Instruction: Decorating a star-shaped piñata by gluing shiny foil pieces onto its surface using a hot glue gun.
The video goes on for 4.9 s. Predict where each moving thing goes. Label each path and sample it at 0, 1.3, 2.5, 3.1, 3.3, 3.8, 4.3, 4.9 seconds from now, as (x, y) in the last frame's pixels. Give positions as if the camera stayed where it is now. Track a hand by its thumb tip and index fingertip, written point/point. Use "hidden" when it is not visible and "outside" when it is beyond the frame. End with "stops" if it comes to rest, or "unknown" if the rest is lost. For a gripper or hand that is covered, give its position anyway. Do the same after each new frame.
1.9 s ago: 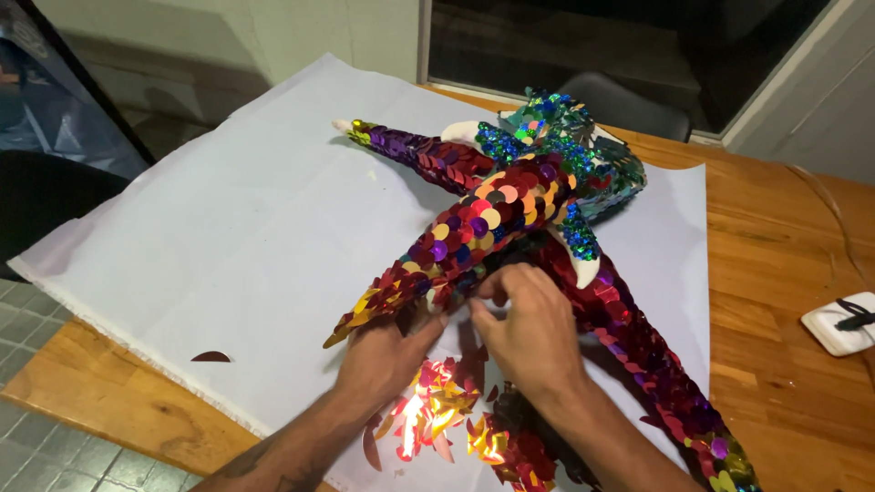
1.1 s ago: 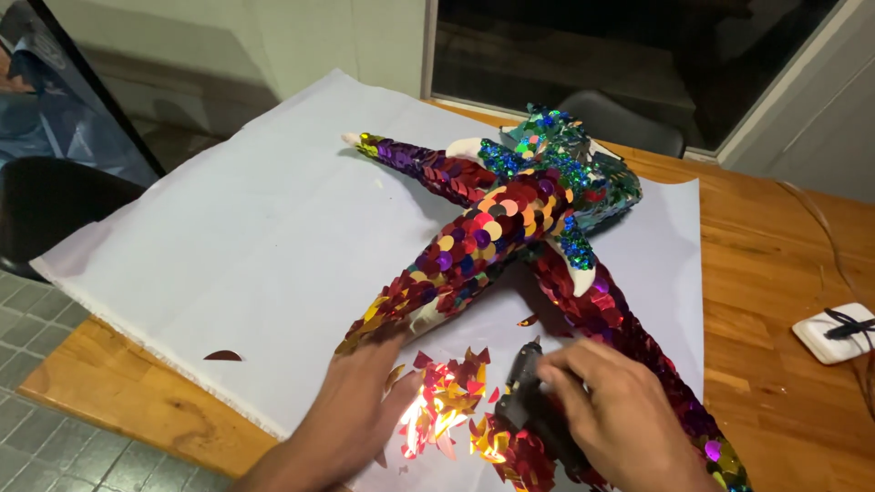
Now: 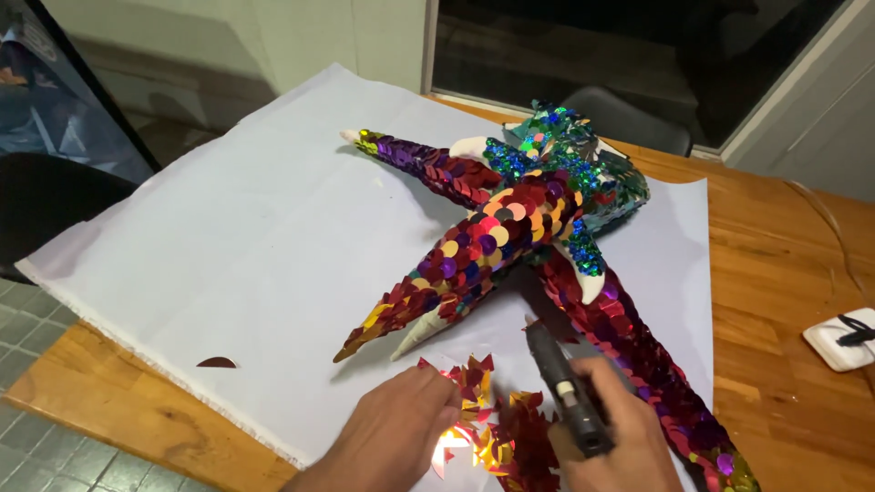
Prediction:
black hot glue gun: (563, 387) (548, 395) (539, 422) (538, 418) (541, 416) (529, 394) (531, 395) (513, 428)
gold foil piece: hidden (480, 435) (444, 404) (445, 401) (445, 401) (448, 379) hidden hidden
left hand: (453, 411)/(449, 416) (477, 465)/(482, 443) (439, 421)/(439, 412) (437, 419)/(440, 411) (431, 420)/(438, 408) (451, 393)/(447, 392) (404, 343)/(395, 349) (407, 326)/(405, 315)
right hand: (569, 430)/(557, 392) (507, 427)/(520, 409) (516, 437)/(569, 460) (512, 435)/(579, 456) (514, 431)/(577, 456) (576, 431)/(567, 400) (513, 423)/(529, 349) (447, 334)/(457, 311)

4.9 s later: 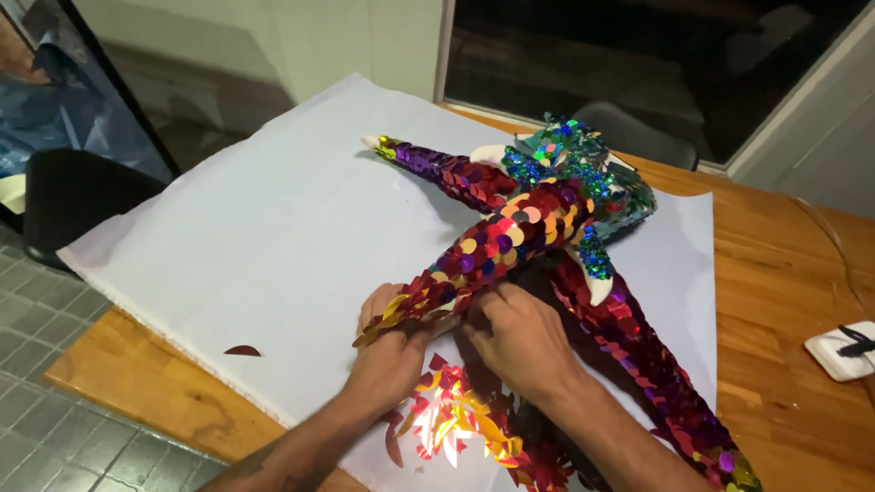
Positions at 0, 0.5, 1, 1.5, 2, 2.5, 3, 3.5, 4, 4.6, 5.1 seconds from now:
left hand: (430, 322)/(426, 312) (425, 322)/(420, 311) (426, 320)/(425, 305) (441, 311)/(433, 299) (441, 304)/(426, 292) (448, 307)/(424, 300) (446, 296)/(423, 295) (450, 330)/(413, 293) (446, 324)/(417, 294) (446, 328)/(423, 295) (445, 334)/(431, 302)
right hand: (466, 332)/(476, 310) (471, 326)/(478, 304) (477, 310)/(477, 313) (477, 314)/(473, 315) (478, 312)/(472, 312) (480, 311)/(475, 314) (474, 315)/(470, 321) (479, 315)/(474, 321) (478, 318)/(474, 324) (476, 325)/(470, 321) (549, 389)/(545, 365)

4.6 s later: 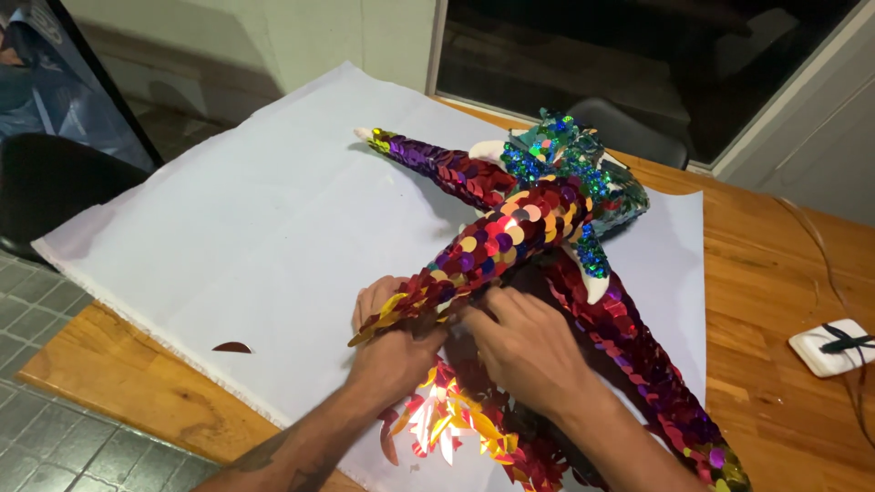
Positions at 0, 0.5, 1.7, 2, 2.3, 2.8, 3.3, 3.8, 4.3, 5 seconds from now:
black hot glue gun: (527, 414) (527, 414) (527, 414) (527, 414) (573, 383) (620, 376) (627, 381) (626, 385) (602, 411) (606, 426)
gold foil piece: hidden hidden hidden hidden hidden hidden hidden (473, 391) (483, 385) (491, 399)
left hand: (442, 324)/(419, 289) (441, 330)/(427, 297) (447, 308)/(425, 274) (431, 366)/(421, 369) (442, 400)/(447, 380) (492, 404)/(493, 405) (475, 396)/(483, 397) (475, 392)/(475, 393) (466, 391)/(474, 376) (476, 431)/(483, 411)
right hand: (474, 321)/(468, 317) (549, 386)/(545, 362) (558, 453)/(571, 368) (573, 455)/(575, 363) (588, 446)/(571, 362) (587, 419)/(597, 367) (592, 422)/(595, 385) (592, 424)/(584, 394) (568, 432)/(562, 424) (571, 446)/(572, 453)

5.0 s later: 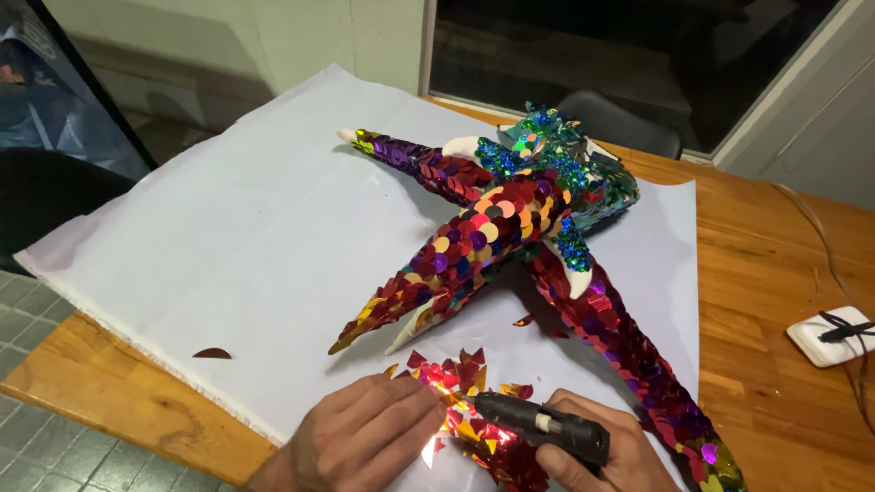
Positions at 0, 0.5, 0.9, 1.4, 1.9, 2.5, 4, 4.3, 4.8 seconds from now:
black hot glue gun: (543, 422) (545, 418) (546, 416) (543, 405) (533, 380) hidden hidden hidden (501, 381)
gold foil piece: (451, 398) (456, 398) (458, 397) (463, 409) (442, 352) (430, 332) hidden hidden hidden
left hand: (434, 431)/(444, 410) (440, 426)/(447, 414) (440, 427)/(448, 412) (443, 433)/(453, 411) (435, 367)/(430, 363) (423, 342)/(413, 361) (391, 313)/(406, 313) (405, 321)/(412, 308) (407, 319)/(412, 304)
right hand: (541, 443)/(547, 451) (539, 439)/(561, 452) (539, 436)/(564, 451) (538, 430)/(549, 400) (550, 430)/(565, 355) (446, 324)/(448, 326) (454, 316)/(454, 326) (445, 313)/(448, 323) (452, 317)/(449, 326)

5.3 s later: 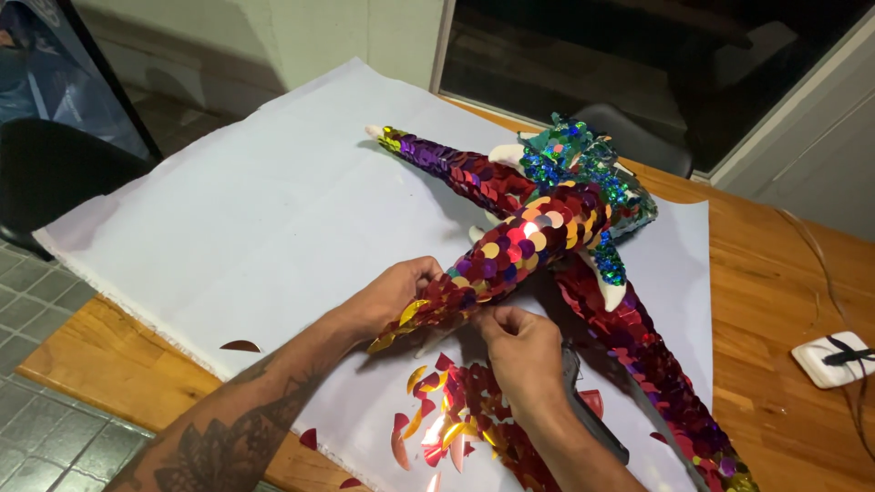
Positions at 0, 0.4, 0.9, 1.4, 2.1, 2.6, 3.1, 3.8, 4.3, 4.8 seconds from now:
left hand: (436, 288)/(443, 292) (442, 289)/(443, 292) (446, 293)/(440, 293) (445, 300)/(440, 295) (445, 302)/(440, 292) (445, 323)/(437, 296) (444, 309)/(442, 294) (444, 327)/(442, 303) (435, 325)/(444, 309) (441, 338)/(442, 308)
right hand: (477, 312)/(471, 322) (480, 315)/(472, 316) (480, 326)/(480, 312) (470, 332)/(463, 318) (473, 331)/(465, 319) (500, 358)/(494, 352) (487, 350)/(492, 350) (466, 338)/(483, 340) (471, 336)/(483, 345) (482, 322)/(480, 323)

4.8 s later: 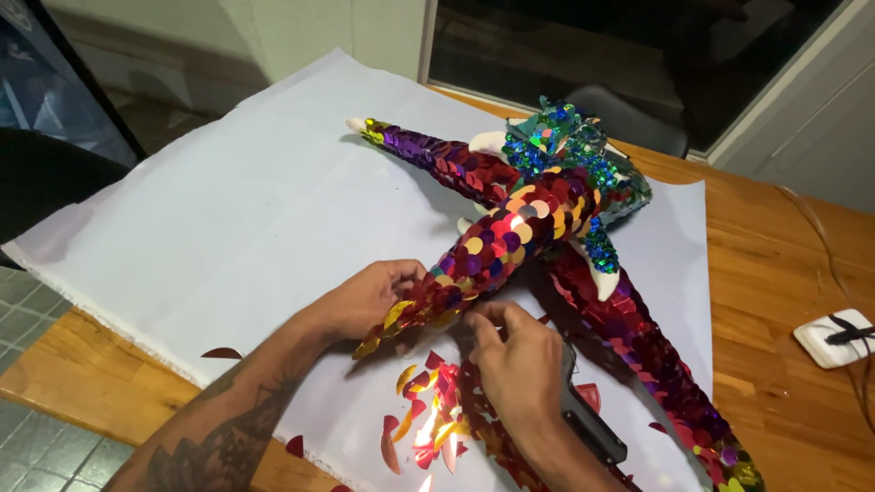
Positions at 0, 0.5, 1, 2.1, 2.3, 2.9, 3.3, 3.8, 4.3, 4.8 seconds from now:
black hot glue gun: (574, 399) (574, 399) hidden (567, 401) (566, 398) (574, 407) (598, 404) (575, 427) stops
gold foil piece: hidden hidden hidden (456, 438) (460, 436) (472, 428) (493, 421) (499, 420) stops
left hand: (430, 337)/(430, 307) (429, 325)/(429, 305) (395, 266)/(393, 266) (443, 439)/(440, 440) (432, 431)/(432, 437) (460, 430)/(457, 432) (467, 440)/(473, 423) (472, 457)/(478, 426) stops
right hand: (472, 320)/(469, 320) (462, 315)/(483, 319) (526, 337)/(532, 343) (551, 438)/(607, 414) (557, 443)/(587, 384) (589, 449)/(587, 392) (599, 427)/(570, 428) (579, 440)/(550, 460) (571, 432)/(559, 470) (570, 433)/(573, 478)

